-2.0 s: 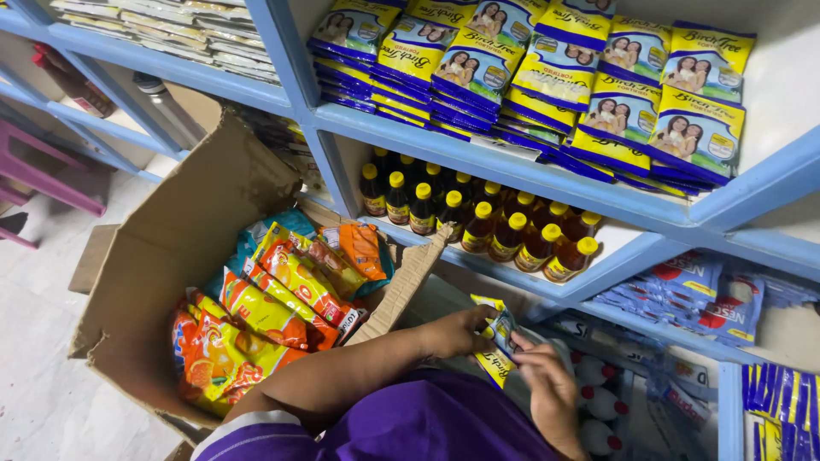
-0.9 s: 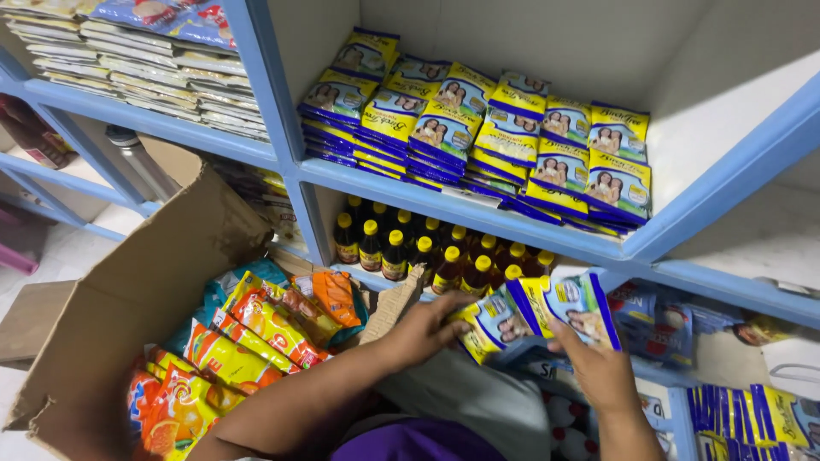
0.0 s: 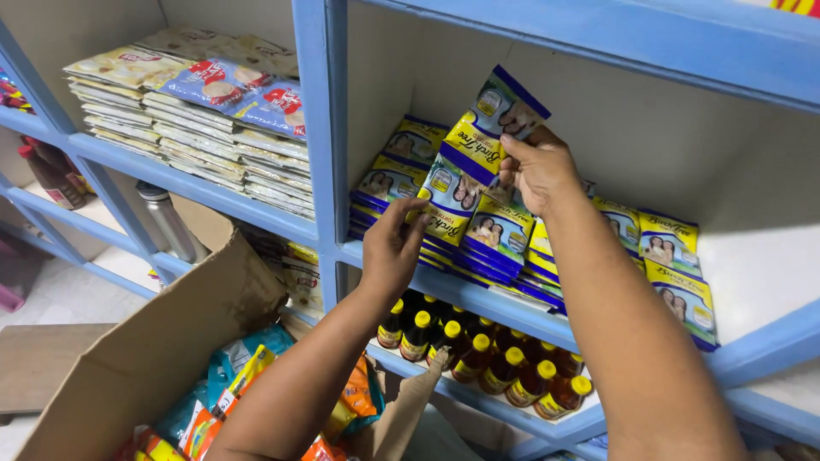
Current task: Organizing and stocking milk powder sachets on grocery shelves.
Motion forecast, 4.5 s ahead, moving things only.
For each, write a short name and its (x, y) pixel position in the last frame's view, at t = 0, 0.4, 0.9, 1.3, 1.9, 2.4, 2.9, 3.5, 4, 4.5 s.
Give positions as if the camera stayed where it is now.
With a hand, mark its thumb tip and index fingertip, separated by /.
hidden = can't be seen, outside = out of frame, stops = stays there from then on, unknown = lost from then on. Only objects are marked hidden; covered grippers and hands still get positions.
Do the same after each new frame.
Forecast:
yellow Birch Tree twin sachet: (470, 164) (465, 172) (455, 180) (451, 187) (462, 180) stops
left hand: (426, 220)/(423, 202) (433, 205)/(425, 190) (429, 226)/(429, 193) (402, 304)/(409, 297) (414, 392)/(424, 388) (420, 438)/(428, 434) outside outside outside outside
right hand: (503, 136)/(506, 132) (499, 149)/(501, 145) (434, 167)/(441, 152) (430, 167)/(438, 164) (415, 199)/(435, 169) outside outside outside outside outside

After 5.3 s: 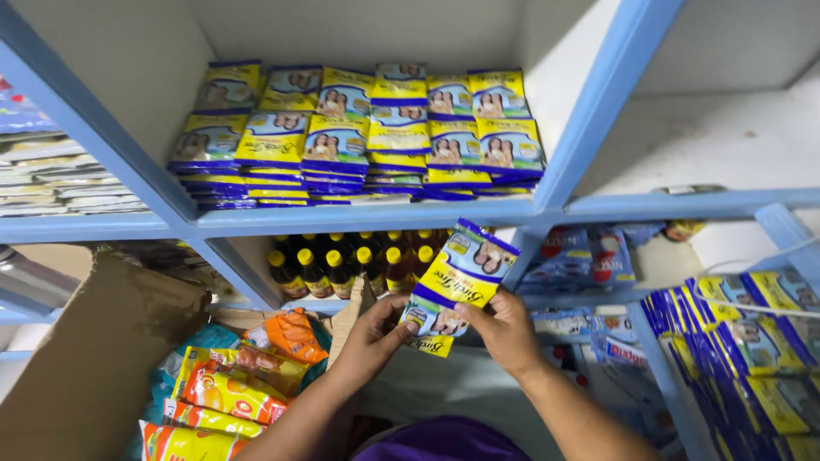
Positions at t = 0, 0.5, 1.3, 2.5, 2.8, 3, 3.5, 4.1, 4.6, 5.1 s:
yellow Birch Tree twin sachet: (455, 291) (460, 110) (438, 109) (445, 97) stops
yellow Birch Tree twin sachet: hidden hidden hidden hidden hidden hidden outside (527, 345) (447, 346) (451, 308)
left hand: (413, 326)/(417, 304) (416, 184)/(410, 148) (415, 176)/(428, 148) (365, 307)/(378, 295) (395, 336)/(406, 331) (429, 356)/(441, 354) (442, 361)/(453, 357) (456, 344)/(471, 355) (428, 329)/(441, 318) (430, 320)/(438, 309)
right hand: (460, 307)/(454, 294) (459, 118)/(455, 99) (432, 98)/(436, 87) (446, 234)/(451, 200) (649, 329)/(661, 322) (769, 420)/outside (808, 455)/(818, 453) (581, 362)/(578, 349) (438, 432)/(435, 411) (474, 340)/(468, 336)

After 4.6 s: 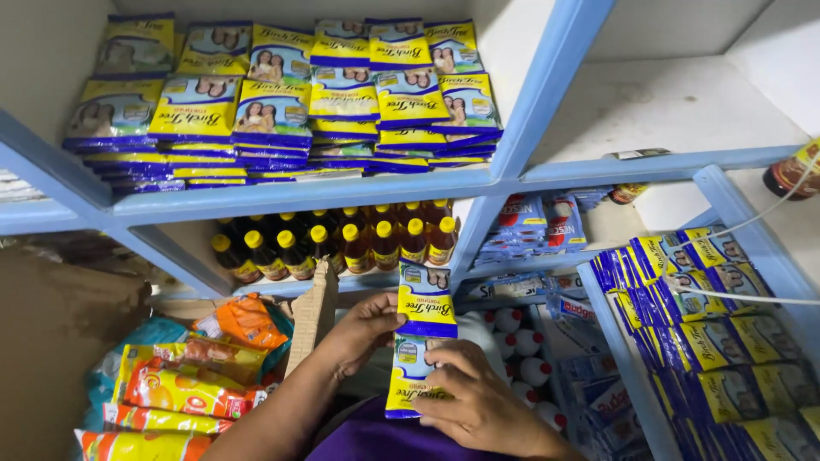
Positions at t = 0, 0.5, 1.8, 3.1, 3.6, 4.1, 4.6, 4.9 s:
yellow Birch Tree twin sachet: (424, 336) (427, 291) (451, 12) (456, 30) (460, 39) (464, 30) (464, 37) (464, 37)
left hand: (403, 317)/(416, 304) (405, 309)/(412, 297) (423, 4)/outside (433, 5)/outside (446, 10)/outside (458, 11)/outside (398, 278)/(414, 263) (407, 330)/(419, 321)
right hand: (420, 427)/(417, 407) (450, 325)/(444, 321) (448, 15)/outside (419, 86)/(424, 48) (419, 82)/(425, 44) (433, 95)/(434, 64) (656, 306)/(659, 297) (734, 388)/(786, 389)

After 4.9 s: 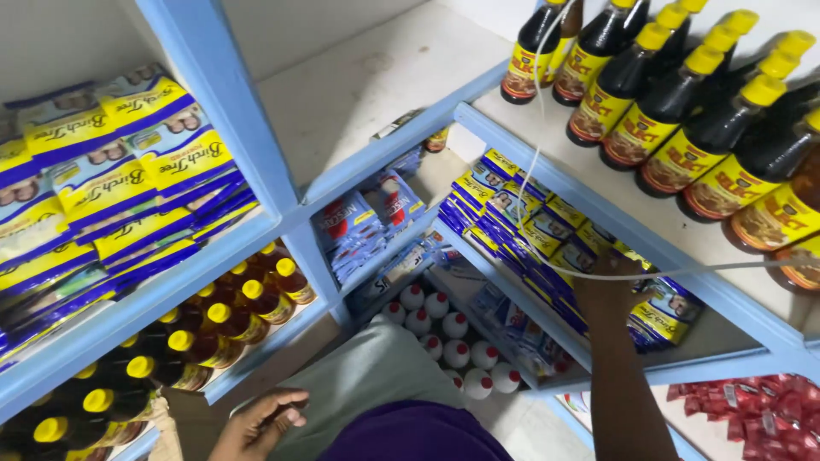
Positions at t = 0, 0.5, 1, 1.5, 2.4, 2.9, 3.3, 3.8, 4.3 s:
yellow Birch Tree twin sachet: hidden (618, 263) (410, 297) (300, 404) (300, 380) (241, 376) (109, 346) outside outside
left hand: (294, 416)/(304, 397) (304, 401)/(314, 387) (317, 395)/(330, 386) (266, 390)/(285, 383) (281, 392)/(293, 383) (216, 409)/(224, 391) (120, 435)/(107, 409) outside outside
right hand: (573, 273)/(601, 252) (591, 294)/(601, 275) (455, 305)/(451, 300) (337, 449)/(318, 447) (315, 378)/(308, 370) (253, 370)/(241, 356) (123, 348)/(110, 334) outside outside

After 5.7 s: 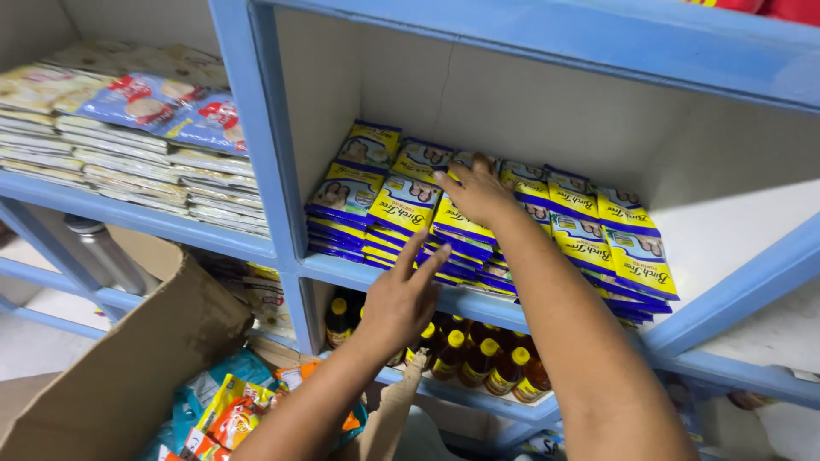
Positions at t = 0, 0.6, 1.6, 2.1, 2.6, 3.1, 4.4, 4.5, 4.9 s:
yellow Birch Tree twin sachet: (466, 205) (430, 220) stops
left hand: (433, 294)/(447, 249) outside outside outside outside outside outside outside outside
right hand: (438, 173)/(452, 164) (492, 385)/(491, 361) outside outside outside outside outside outside outside

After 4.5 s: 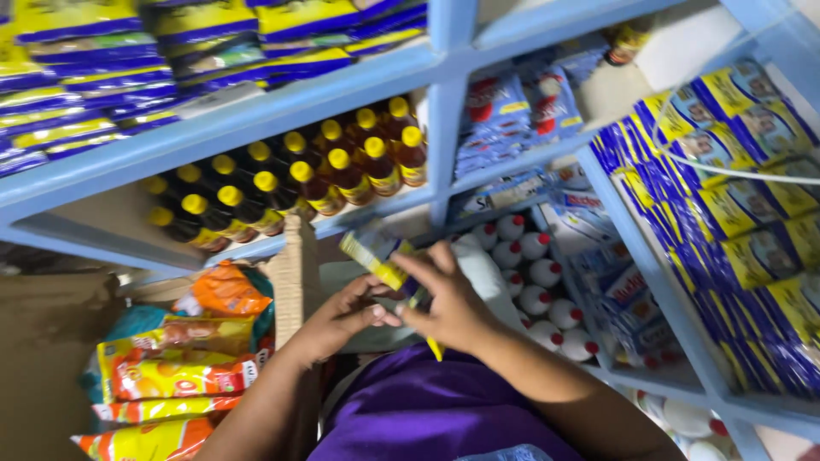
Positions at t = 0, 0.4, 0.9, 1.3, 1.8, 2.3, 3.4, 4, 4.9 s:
yellow Birch Tree twin sachet: (400, 279) (377, 278) (392, 296) (396, 301) (400, 294) (398, 294) outside outside outside
left hand: (381, 310)/(391, 289) (366, 297)/(379, 279) (362, 292)/(378, 283) (371, 303)/(377, 280) (363, 320)/(367, 293) (371, 317)/(376, 296) outside outside outside
right hand: (401, 306)/(400, 255) (380, 326)/(380, 280) (404, 303)/(400, 284) (403, 309)/(399, 292) (415, 288)/(409, 270) (405, 319)/(420, 300) outside outside outside

